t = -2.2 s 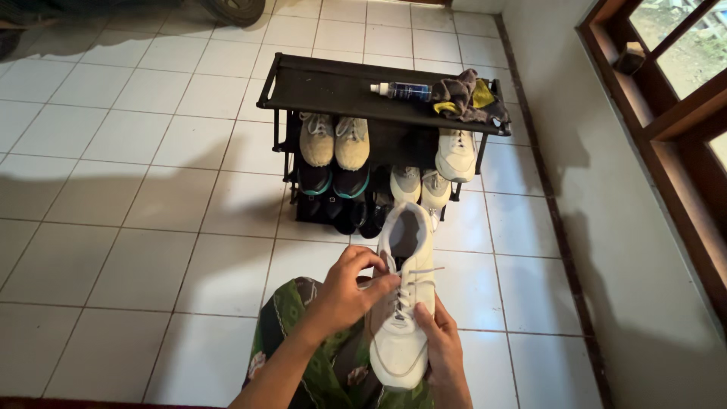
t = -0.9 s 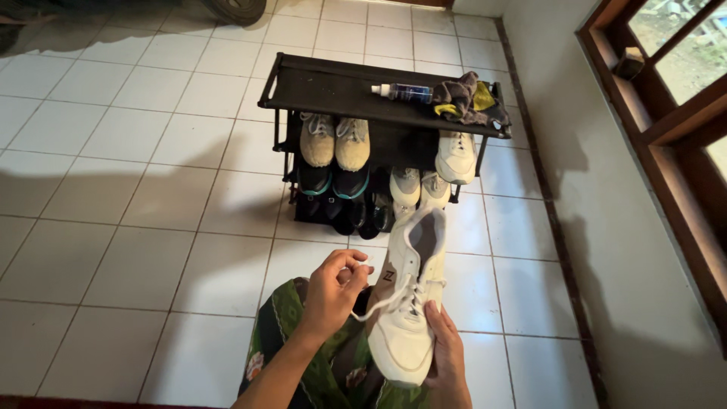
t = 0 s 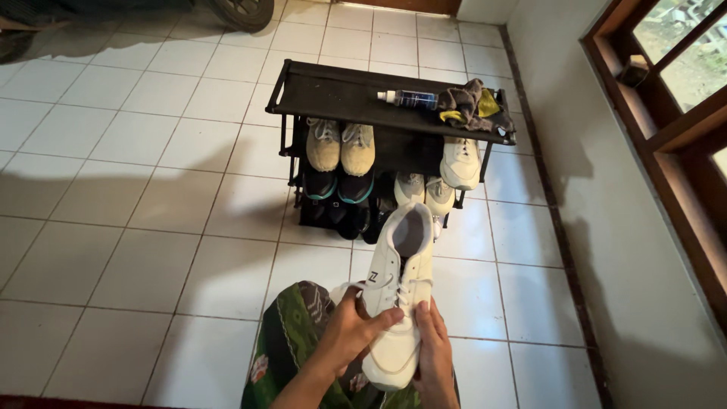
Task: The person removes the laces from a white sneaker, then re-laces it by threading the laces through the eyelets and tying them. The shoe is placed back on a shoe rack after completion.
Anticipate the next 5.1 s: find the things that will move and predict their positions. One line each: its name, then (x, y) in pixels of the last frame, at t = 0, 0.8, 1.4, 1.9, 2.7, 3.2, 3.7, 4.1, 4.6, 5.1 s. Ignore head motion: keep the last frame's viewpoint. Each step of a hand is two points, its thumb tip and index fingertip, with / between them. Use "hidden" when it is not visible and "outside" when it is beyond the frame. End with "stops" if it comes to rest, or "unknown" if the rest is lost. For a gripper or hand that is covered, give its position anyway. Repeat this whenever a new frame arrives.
left hand: (398, 312)/(382, 292) (399, 305)/(370, 263) (397, 315)/(368, 268) (394, 309)/(374, 282) (392, 304)/(372, 277) (387, 301)/(379, 275) (392, 301)/(372, 265) (388, 302)/(365, 261) (381, 293)/(368, 260) (391, 297)/(379, 266)
right hand: (424, 306)/(413, 289) (407, 299)/(409, 287) (403, 302)/(408, 293) (407, 302)/(411, 297) (410, 304)/(414, 297) (421, 304)/(417, 308) (412, 295)/(407, 294) (425, 297)/(415, 296) (437, 291)/(428, 297) (414, 292)/(413, 288)

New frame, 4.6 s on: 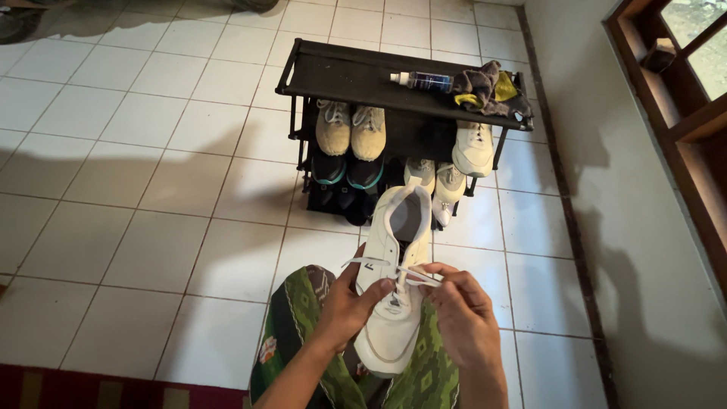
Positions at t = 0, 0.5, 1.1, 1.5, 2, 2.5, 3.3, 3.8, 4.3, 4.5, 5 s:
white shoelace: (409, 278) (410, 279) (414, 270) (404, 269) (413, 282) (413, 280) (414, 277) (425, 267) (409, 284) stops
left hand: (391, 281)/(377, 247) (401, 285)/(388, 255) (393, 275)/(386, 269) (390, 277)/(384, 260) (407, 286)/(387, 243) (399, 281)/(391, 249) (388, 274)/(377, 251) (378, 271)/(371, 241) (399, 282)/(386, 247) (399, 281)/(377, 243) (388, 276)/(393, 239)
right hand: (447, 281)/(438, 286) (423, 281)/(422, 277) (436, 277)/(451, 260) (418, 270)/(415, 265) (427, 287)/(432, 274) (443, 277)/(431, 278) (454, 281)/(447, 280) (525, 283)/(527, 279) (422, 297)/(420, 279) (407, 302)/(413, 274) (402, 302)/(411, 277)

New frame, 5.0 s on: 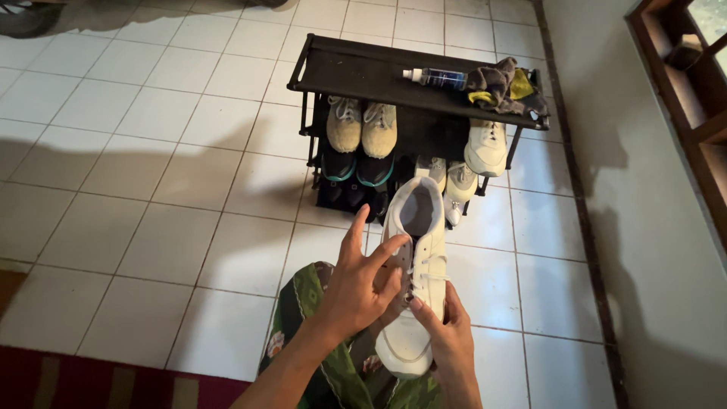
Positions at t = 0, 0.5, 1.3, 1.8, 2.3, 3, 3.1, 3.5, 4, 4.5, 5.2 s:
left hand: (399, 273)/(405, 236) (401, 276)/(405, 261) (401, 280)/(403, 273) (402, 285)/(402, 279) (389, 276)/(386, 280) (399, 267)/(392, 273) (408, 270)/(398, 271) (395, 262)/(390, 277) (402, 265)/(397, 276) (413, 269)/(397, 269) (415, 272)/(402, 269)
right hand: (413, 300)/(423, 275) (407, 307)/(415, 281) (413, 302)/(416, 283) (426, 294)/(416, 286) (421, 295)/(416, 282) (432, 293)/(423, 278) (430, 294)/(420, 279) (443, 288)/(429, 275) (441, 288)/(427, 278) (433, 292)/(424, 281) (434, 293)/(428, 279)

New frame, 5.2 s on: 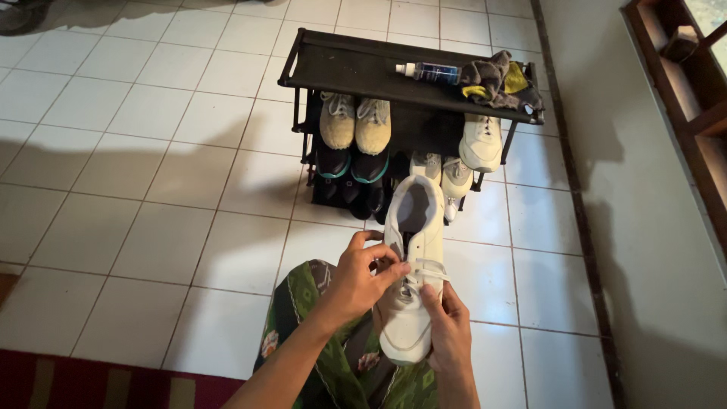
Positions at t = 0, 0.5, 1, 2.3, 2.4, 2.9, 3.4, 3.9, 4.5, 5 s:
left hand: (408, 269)/(395, 265) (389, 263)/(379, 270) (398, 267)/(391, 274) (342, 234)/(328, 227) (348, 248)/(327, 240) (410, 286)/(368, 245) (408, 293)/(350, 238) (413, 296)/(357, 233) (411, 291)/(352, 235) (406, 284)/(368, 233)
right hand: (427, 289)/(421, 275) (433, 287)/(420, 275) (441, 288)/(427, 276) (451, 285)/(431, 274) (452, 284)/(433, 274) (424, 281)/(416, 272) (413, 280)/(416, 273) (417, 284)/(422, 277) (413, 277)/(420, 274) (429, 280)/(426, 283)

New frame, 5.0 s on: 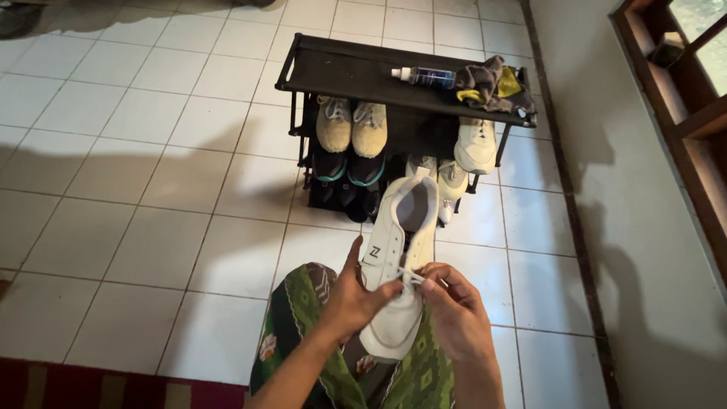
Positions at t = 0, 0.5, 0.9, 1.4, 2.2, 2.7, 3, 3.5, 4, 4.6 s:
white shoelace: (407, 277) (402, 283) (409, 274) (397, 287) (411, 285) (406, 285) (415, 279) (407, 282) (410, 280) (425, 281)
left hand: (400, 287)/(363, 236) (403, 292)/(354, 236) (393, 280)/(371, 242) (405, 301)/(353, 234) (393, 283)/(347, 238) (396, 288)/(347, 240) (397, 280)/(352, 232) (396, 284)/(354, 235) (397, 285)/(355, 235) (386, 272)/(375, 251)
right hand: (423, 282)/(420, 285) (410, 281)/(412, 283) (442, 272)/(432, 273) (401, 276)/(404, 287) (437, 269)/(434, 270) (415, 277)/(411, 280) (449, 272)/(441, 269) (419, 276)/(415, 273) (416, 278)/(424, 268) (455, 273)/(446, 278)

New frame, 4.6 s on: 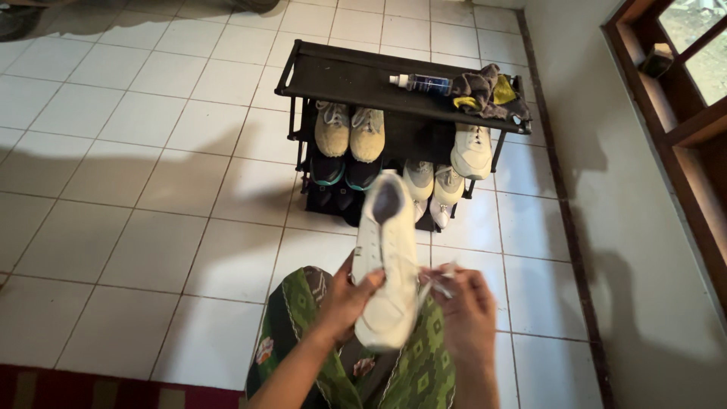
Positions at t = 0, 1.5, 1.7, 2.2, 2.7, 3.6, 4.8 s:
white sneaker: (386, 260) (400, 263) (397, 262) (395, 265) (397, 260) (401, 259) (402, 258)
white shoelace: (424, 284) (406, 281) (404, 280) (401, 283) (397, 278) (401, 278) (404, 275)
left hand: (385, 275)/(373, 255) (392, 277)/(399, 252) (396, 276)/(394, 258) (394, 277)/(390, 272) (396, 273)/(386, 271) (396, 272)/(386, 269) (390, 260)/(378, 279)
right hand: (453, 275)/(444, 281) (406, 305)/(407, 285) (404, 306)/(405, 285) (402, 306)/(401, 288) (403, 303)/(404, 283) (406, 302)/(406, 279) (408, 301)/(414, 276)

